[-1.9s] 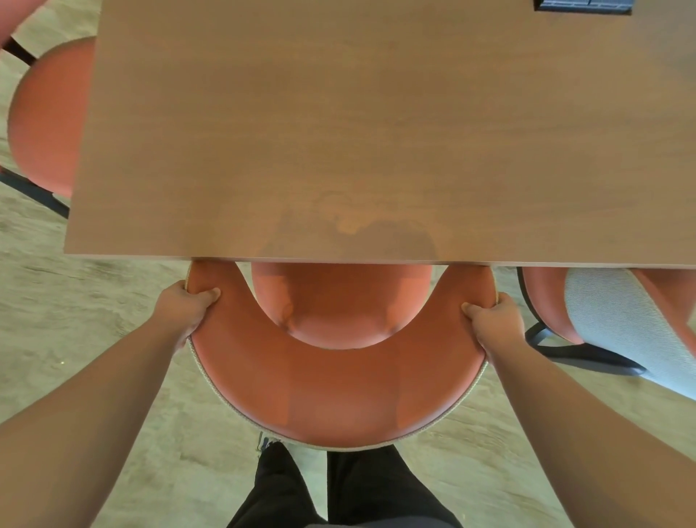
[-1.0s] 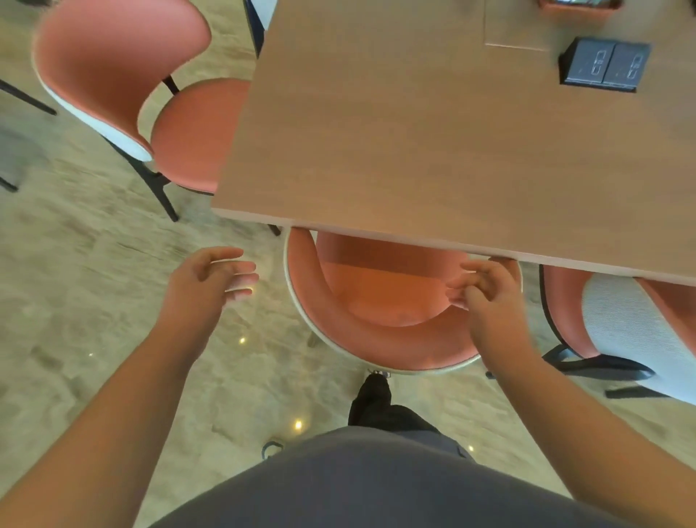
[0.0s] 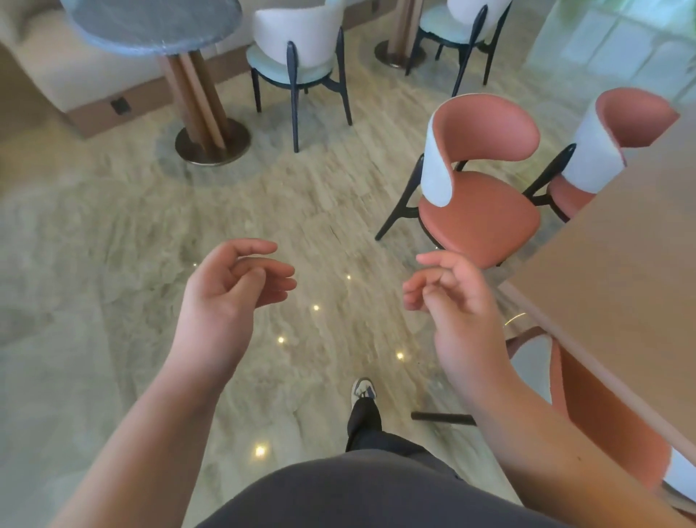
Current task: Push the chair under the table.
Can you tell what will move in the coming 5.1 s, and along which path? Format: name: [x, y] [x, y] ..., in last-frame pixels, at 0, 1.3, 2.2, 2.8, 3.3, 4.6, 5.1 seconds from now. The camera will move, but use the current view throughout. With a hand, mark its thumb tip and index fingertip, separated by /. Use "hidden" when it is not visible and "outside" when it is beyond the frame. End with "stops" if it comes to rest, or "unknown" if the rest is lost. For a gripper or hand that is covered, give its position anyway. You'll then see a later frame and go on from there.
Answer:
coral chair with curved back: [473, 185] [473, 185] [473, 185] [473, 185] [473, 185] [464, 165] [472, 166]
left hand: [252, 270]/[275, 249] [310, 15]/[323, 3] outside outside [526, 24]/[531, 24] [519, 138]/[526, 140] [531, 138]/[540, 141]
right hand: [431, 290]/[416, 265] [399, 60]/[392, 41] [453, 7]/outside [501, 19]/[510, 7] [485, 49]/[500, 43] [452, 172]/[440, 178] [460, 181]/[457, 184]

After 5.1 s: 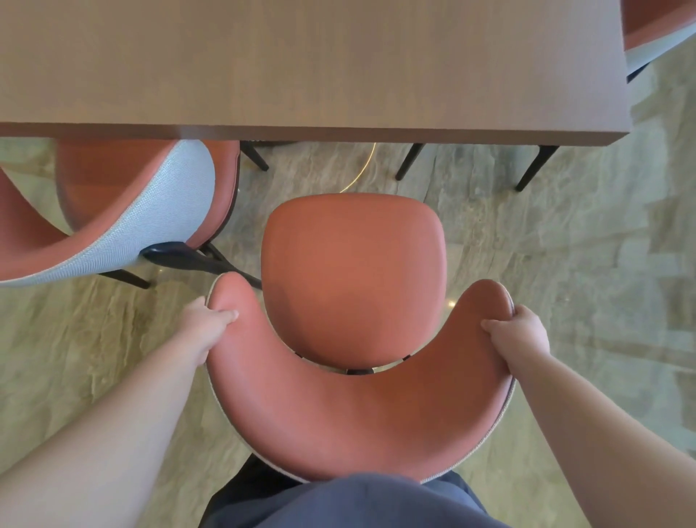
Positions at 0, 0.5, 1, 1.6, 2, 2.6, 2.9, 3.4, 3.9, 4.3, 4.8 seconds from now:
coral chair with curved back: [357, 348] [348, 291] [348, 251] [333, 242] [339, 235] [341, 235] [341, 230] [336, 218] stops
left hand: [237, 310]/[208, 299] [230, 246]/[216, 240] [237, 184]/[219, 182] [216, 177]/[200, 176] [228, 168]/[219, 168] [234, 159]/[223, 156] [222, 155]/[217, 151] [182, 188]/[188, 167] outside outside unknown
right hand: [484, 321]/[497, 320] [475, 243]/[489, 240] [473, 192]/[485, 191] [454, 178]/[466, 178] [457, 175]/[469, 175] [454, 170]/[474, 170] [458, 164]/[476, 168] [452, 182]/[455, 157] [446, 347]/[420, 294] [3, 522]/outside outside

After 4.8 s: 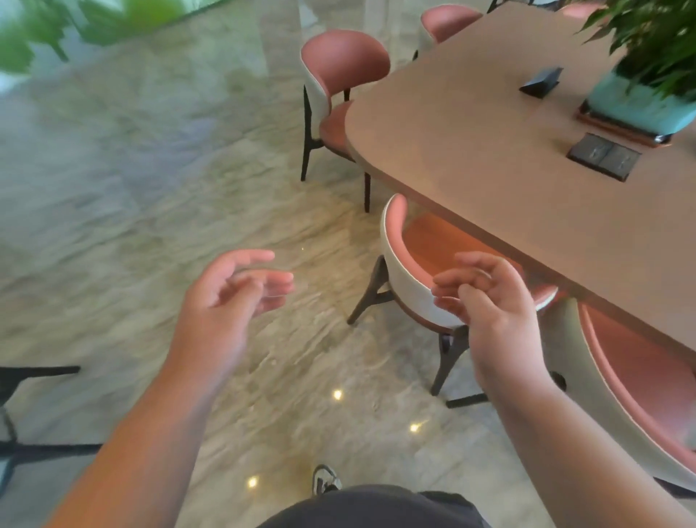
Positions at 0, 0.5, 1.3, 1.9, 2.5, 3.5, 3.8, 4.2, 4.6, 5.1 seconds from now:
left hand: [254, 277]/[273, 255] [204, 176]/[213, 154] [182, 47]/[188, 27] outside outside outside outside outside [371, 9]/[378, 21] [372, 49]/[377, 55]
right hand: [467, 295]/[455, 265] [363, 195]/[348, 169] [288, 37]/[277, 19] outside outside outside outside outside [318, 28]/[324, 31] [323, 77]/[309, 88]

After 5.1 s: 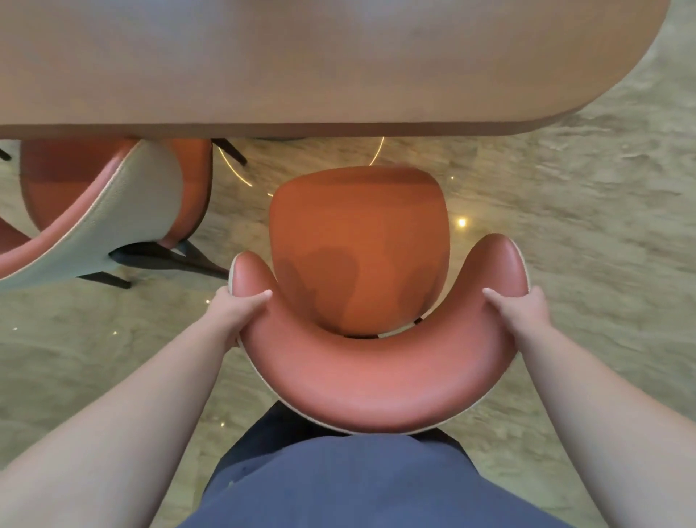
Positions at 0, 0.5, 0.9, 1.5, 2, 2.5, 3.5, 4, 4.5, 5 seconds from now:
coral chair with curved back: [368, 316] [367, 313] [359, 292] [349, 236] [347, 227] [346, 220] hidden hidden hidden hidden
left hand: [272, 292]/[249, 293] [260, 291]/[245, 287] [240, 250]/[230, 245] [234, 175]/[218, 172] [232, 163]/[216, 163] [224, 161]/[206, 160] unknown
right hand: [482, 288]/[521, 294] [492, 291]/[505, 282] [484, 259]/[495, 250] [466, 184]/[478, 181] [462, 175]/[478, 175] [459, 168]/[486, 172] unknown

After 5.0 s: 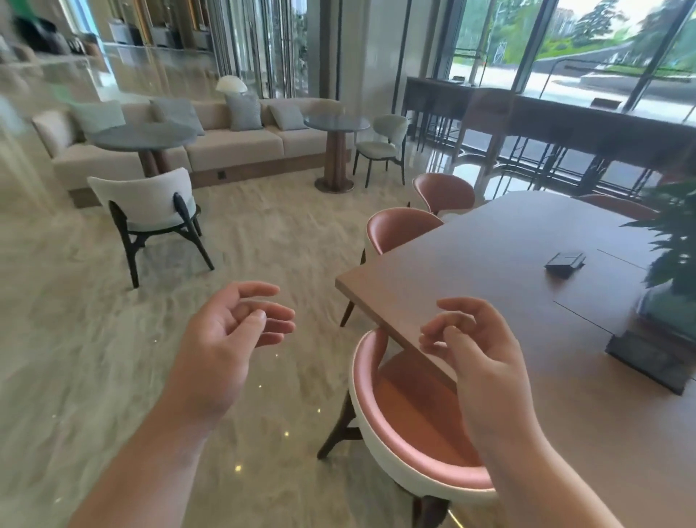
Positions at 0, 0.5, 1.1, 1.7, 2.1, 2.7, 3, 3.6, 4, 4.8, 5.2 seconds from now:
left hand: [253, 312]/[277, 291] [205, 227]/[219, 212] [230, 158]/[239, 149] [256, 123]/[262, 119] [293, 117]/[298, 114] [327, 111]/[331, 109] [347, 112]/[351, 111] [400, 122]/[405, 120] [435, 132]/[440, 131] [463, 178]/[471, 182] [464, 191]/[465, 193]
right hand: [449, 334]/[435, 313] [349, 242]/[336, 220] [318, 161]/[314, 149] [308, 130]/[306, 123] [344, 136]/[342, 129] [364, 124]/[363, 117] [375, 126]/[375, 122] [414, 134]/[417, 130] [434, 157]/[438, 154] [424, 186]/[423, 192] [426, 203]/[416, 209]

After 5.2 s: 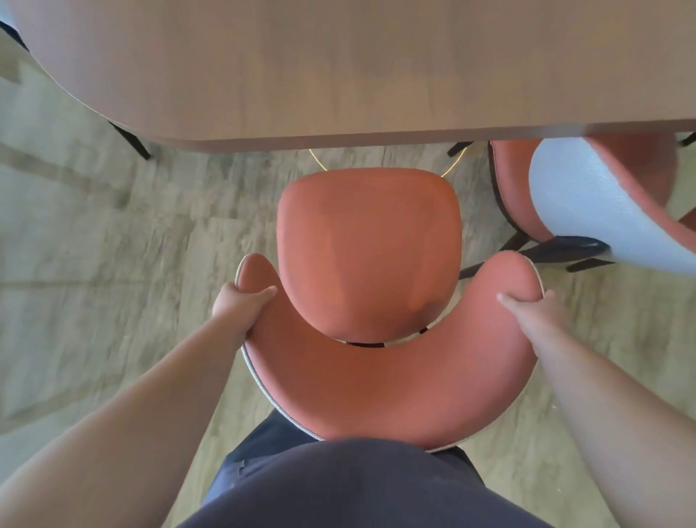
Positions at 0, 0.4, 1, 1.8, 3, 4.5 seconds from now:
coral chair with curved back: [375, 324] [375, 320] [375, 291] [373, 244] [391, 215] [375, 236]
left hand: [276, 287]/[253, 291] [267, 289]/[252, 287] [254, 235]/[241, 232] [255, 173]/[240, 173] [227, 134]/[236, 87] [260, 179]/[243, 178]
right hand: [495, 293]/[541, 293] [503, 296]/[521, 291] [507, 238]/[518, 233] [492, 174]/[511, 170] [591, 199]/[588, 151] [486, 181]/[510, 179]

